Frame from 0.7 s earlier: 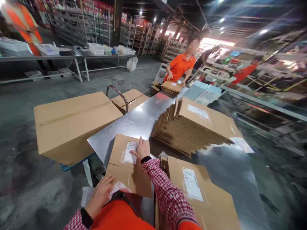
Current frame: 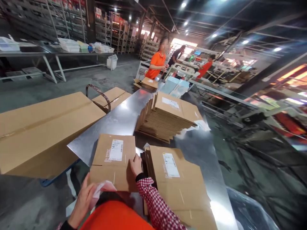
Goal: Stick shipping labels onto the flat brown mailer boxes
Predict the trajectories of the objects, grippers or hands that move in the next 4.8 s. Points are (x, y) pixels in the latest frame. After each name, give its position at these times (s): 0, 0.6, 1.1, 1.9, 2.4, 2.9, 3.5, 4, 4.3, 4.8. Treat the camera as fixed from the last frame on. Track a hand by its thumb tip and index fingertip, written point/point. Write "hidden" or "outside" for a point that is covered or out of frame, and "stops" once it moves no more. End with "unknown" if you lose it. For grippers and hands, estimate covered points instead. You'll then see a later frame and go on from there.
strip of shipping labels on white backing: (103, 190) (99, 200) (106, 202) (47, 225) (76, 204) (95, 199) (97, 193) (94, 191) (93, 212) (83, 207)
flat brown mailer box: (114, 162) (157, 169) (165, 174) (181, 184) (181, 184) (181, 184) (181, 184) (181, 184) hidden hidden
flat brown mailer box: hidden (109, 162) (109, 162) (109, 162) (109, 162) (109, 162) (109, 162) (110, 161) (137, 169) (188, 184)
white shipping label: hidden hidden hidden hidden hidden (114, 152) (112, 149) (115, 151) (138, 158) (187, 173)
left hand: (94, 186)/(98, 186) (92, 197)/(99, 190) (102, 197)/(108, 192) (31, 226)/(35, 192) (80, 203)/(80, 193) (81, 196)/(82, 199) (89, 184)/(92, 184) (83, 183)/(87, 183) (86, 192)/(92, 189) (77, 184)/(83, 175)
right hand: (132, 158)/(133, 153) (168, 171)/(177, 162) unknown

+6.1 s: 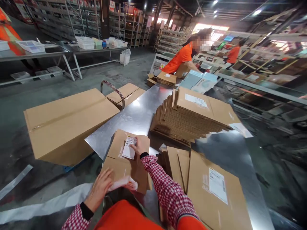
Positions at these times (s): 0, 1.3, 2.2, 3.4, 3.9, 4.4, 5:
strip of shipping labels on white backing: (121, 185) (118, 184) (95, 187) (121, 188) (123, 193) (126, 201) (127, 219)
flat brown mailer box: (127, 160) (202, 183) (209, 191) (209, 191) (209, 191) hidden hidden
flat brown mailer box: hidden (128, 159) (128, 159) (128, 159) (126, 159) (201, 185) (207, 190)
white shipping label: (130, 148) (199, 167) (205, 178) (205, 178) (205, 178) hidden hidden
white shipping label: hidden hidden (108, 179) (129, 149) (128, 150) (196, 168) (206, 180)
left hand: (111, 182)/(112, 185) (105, 184)/(109, 183) (100, 185)/(101, 179) (112, 185)/(112, 189) unknown
right hand: (131, 145)/(133, 139) (224, 183)/(231, 176) (105, 187)/(108, 183) (125, 148)/(130, 139) (145, 158)/(145, 155) (227, 184)/(232, 175) (132, 223)/(124, 215)

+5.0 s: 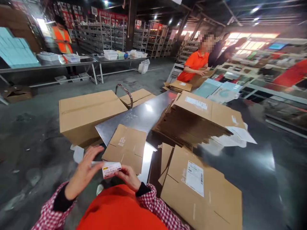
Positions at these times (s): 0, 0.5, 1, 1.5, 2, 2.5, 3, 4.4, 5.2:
strip of shipping labels on white backing: (111, 169) (113, 160) (116, 149) (115, 161) (116, 161) (116, 161) (116, 161) (112, 152) (99, 155)
flat brown mailer box: (126, 148) (126, 148) (126, 148) (126, 148) (126, 148) (126, 148) (126, 148) (188, 183) (175, 176)
white shipping label: (112, 169) (114, 160) (123, 142) (128, 141) (129, 141) (129, 141) (129, 141) (185, 169) (176, 167)
left hand: (101, 158)/(101, 147) (115, 159)/(114, 153) (110, 148)/(113, 150) (110, 160)/(110, 161) (111, 159)/(114, 159) (111, 159)/(113, 161) (112, 158)/(114, 160) (106, 151)/(111, 152) (101, 155)/(101, 146)
right hand: (114, 174)/(111, 171) (117, 162)/(116, 160) (131, 139)/(128, 140) (128, 138)/(133, 133) (130, 140)/(134, 136) (128, 147)/(131, 142) (130, 141)/(133, 136) (193, 189)/(203, 180) (100, 160)/(98, 160)

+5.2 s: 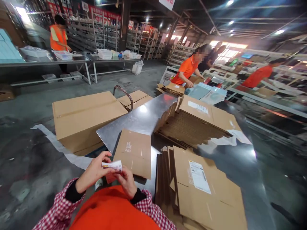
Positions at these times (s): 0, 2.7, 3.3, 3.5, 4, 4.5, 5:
strip of shipping labels on white backing: (112, 167) (114, 164) (106, 157) (111, 159) (115, 155) (120, 167) (124, 170)
flat brown mailer box: (133, 153) hidden (210, 194) stops
white shipping label: (113, 166) hidden (208, 183) stops
white shipping label: hidden hidden (113, 165) (111, 162) (115, 159) (138, 145) (136, 146)
left hand: (115, 167)/(112, 157) (113, 158)/(116, 161) (95, 148)/(98, 140) (110, 163)/(109, 151) (115, 154)/(113, 149) (115, 163)/(113, 167) (118, 167)/(119, 169)

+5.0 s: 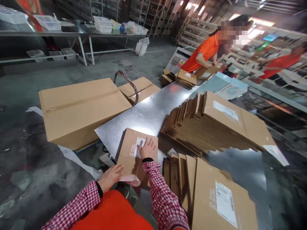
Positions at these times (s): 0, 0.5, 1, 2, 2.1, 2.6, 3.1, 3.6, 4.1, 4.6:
strip of shipping labels on white backing: (128, 180) (126, 173) (125, 178) (125, 179) (125, 179) (127, 170) (123, 183) (122, 179) (122, 176) (127, 200)
flat brown mailer box: (137, 155) (136, 155) (158, 169) (226, 213) (226, 213) (226, 213) (226, 213) (226, 213) (226, 213) hidden
white shipping label: (140, 148) (140, 147) (160, 160) (228, 202) (228, 202) (228, 202) (228, 202) (228, 202) (228, 202) hidden
white shipping label: hidden hidden hidden (123, 172) (124, 173) (135, 156) (140, 151) (139, 150) (137, 147) hidden
left hand: (121, 177)/(121, 178) (119, 172)/(119, 178) (123, 173)/(124, 179) (127, 180)/(126, 173) (125, 179)/(125, 170) (118, 170)/(118, 174) (120, 180)/(118, 180) (120, 176)/(119, 178) (118, 171)/(119, 174) (122, 195)/(127, 196)
right hand: (137, 145)/(145, 138) (155, 158)/(156, 156) unknown

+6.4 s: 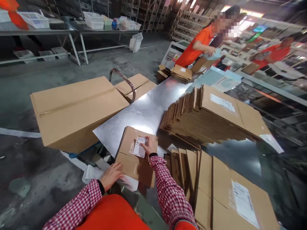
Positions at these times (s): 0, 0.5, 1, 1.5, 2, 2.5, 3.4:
strip of shipping labels on white backing: (127, 182) (126, 182) (127, 171) (124, 182) (125, 176) (127, 177) (122, 176)
flat brown mailer box: (137, 155) (137, 155) (136, 153) (234, 206) stops
white shipping label: (140, 146) (140, 145) (139, 145) (237, 189) (236, 196) stops
white shipping label: hidden hidden hidden hidden hidden (127, 176) (140, 146)
left hand: (121, 176)/(122, 177) (122, 173)/(123, 176) (119, 166)/(119, 172) (125, 169)/(128, 170) (123, 164)/(123, 159) (128, 177)/(127, 169) (120, 173)/(118, 175)
right hand: (140, 142)/(144, 138) (133, 145)/(136, 138) (150, 158)/(154, 155) outside/(294, 229) (128, 196)/(124, 190) (132, 179)/(130, 173) (141, 143)/(144, 138)

